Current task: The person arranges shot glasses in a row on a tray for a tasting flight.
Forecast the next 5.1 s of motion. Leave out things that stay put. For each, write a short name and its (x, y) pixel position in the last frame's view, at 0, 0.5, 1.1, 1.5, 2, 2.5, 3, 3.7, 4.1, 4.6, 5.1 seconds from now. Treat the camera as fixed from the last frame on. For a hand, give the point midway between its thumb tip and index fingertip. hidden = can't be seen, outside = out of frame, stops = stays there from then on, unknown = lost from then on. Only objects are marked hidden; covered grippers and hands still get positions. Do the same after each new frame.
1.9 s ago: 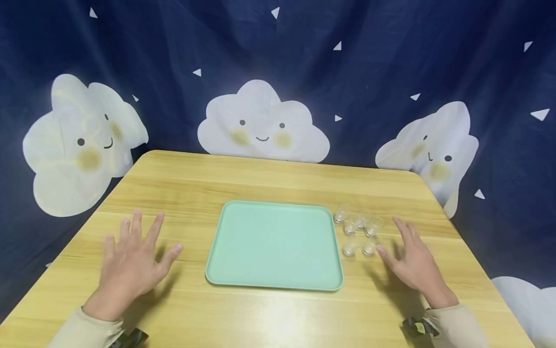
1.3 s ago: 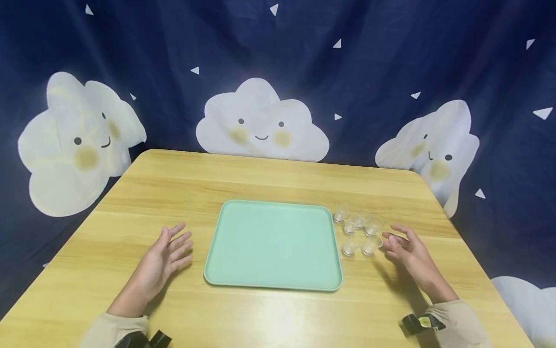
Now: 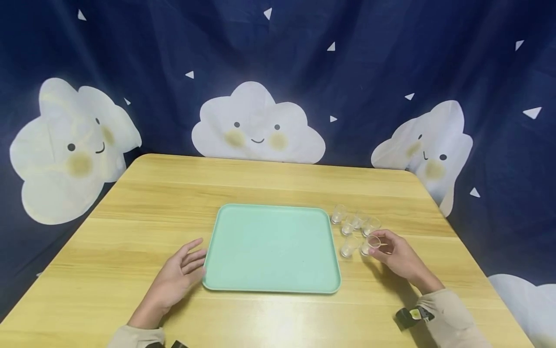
clear shot glass: (369, 246) (372, 244) (376, 235) (372, 226) (357, 221) (338, 218) (315, 218) (295, 218) (282, 219) (267, 219) (254, 219)
right hand: (368, 244) (371, 241) (375, 231) (372, 223) (356, 217) (337, 216) (313, 214) (292, 214) (277, 216) (264, 216) (249, 215)

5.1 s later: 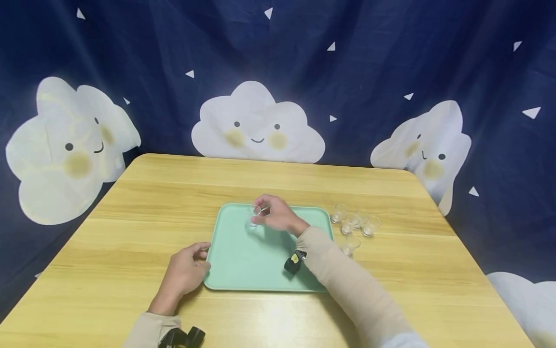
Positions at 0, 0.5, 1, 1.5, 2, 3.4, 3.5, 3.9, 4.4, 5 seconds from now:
clear shot glass: (255, 218) (243, 218) (232, 221) (225, 226) (224, 228) stops
right hand: (250, 215) (237, 216) (227, 219) (219, 226) (218, 228) (291, 196) (303, 196) (341, 202) (355, 220) (348, 244)

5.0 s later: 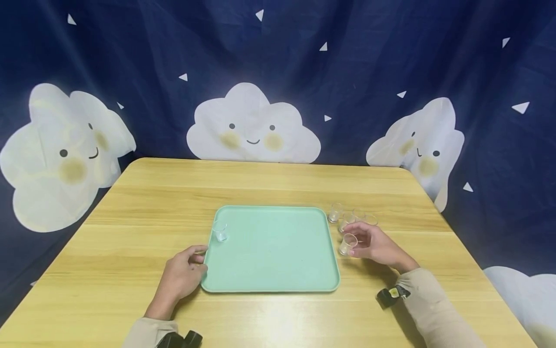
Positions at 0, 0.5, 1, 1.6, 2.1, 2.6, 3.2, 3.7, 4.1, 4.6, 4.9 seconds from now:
clear shot glass: (347, 245) (347, 245) (347, 243) (344, 235) (334, 229) (318, 222) (301, 219) (285, 218) (272, 219) (260, 221) (254, 223)
right hand: (345, 243) (344, 245) (345, 244) (341, 233) (330, 226) (314, 217) (296, 216) (280, 215) (266, 217) (254, 221) (248, 224)

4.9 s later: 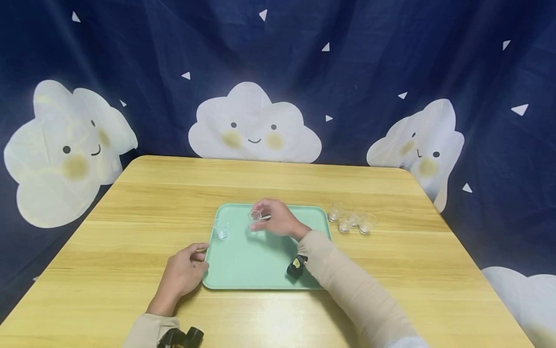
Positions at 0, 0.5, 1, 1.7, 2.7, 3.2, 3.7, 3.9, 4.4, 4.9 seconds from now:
clear shot glass: (255, 221) (249, 225) (246, 226) (242, 226) stops
right hand: (249, 222) (243, 225) (239, 227) (236, 227) (235, 228) (239, 227) (260, 219) (274, 215) (314, 207) (351, 204)

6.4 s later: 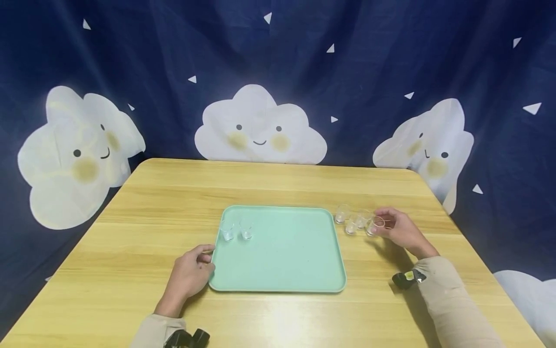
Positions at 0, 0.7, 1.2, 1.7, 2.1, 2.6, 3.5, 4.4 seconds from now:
clear shot glass: (374, 227) (374, 227) (375, 227) (374, 225) (376, 223) (375, 220) (362, 217) (340, 215)
right hand: (372, 222) (372, 227) (372, 226) (373, 223) (376, 222) (373, 217) (361, 214) (336, 215)

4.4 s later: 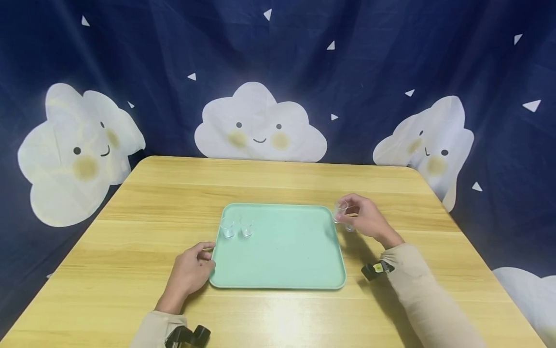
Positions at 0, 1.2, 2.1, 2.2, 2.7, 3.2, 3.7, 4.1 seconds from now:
clear shot glass: (340, 213) (306, 217) (285, 221) (283, 222) (274, 225) (269, 225) stops
right hand: (336, 212) (300, 218) (280, 222) (278, 223) (269, 225) (264, 227) stops

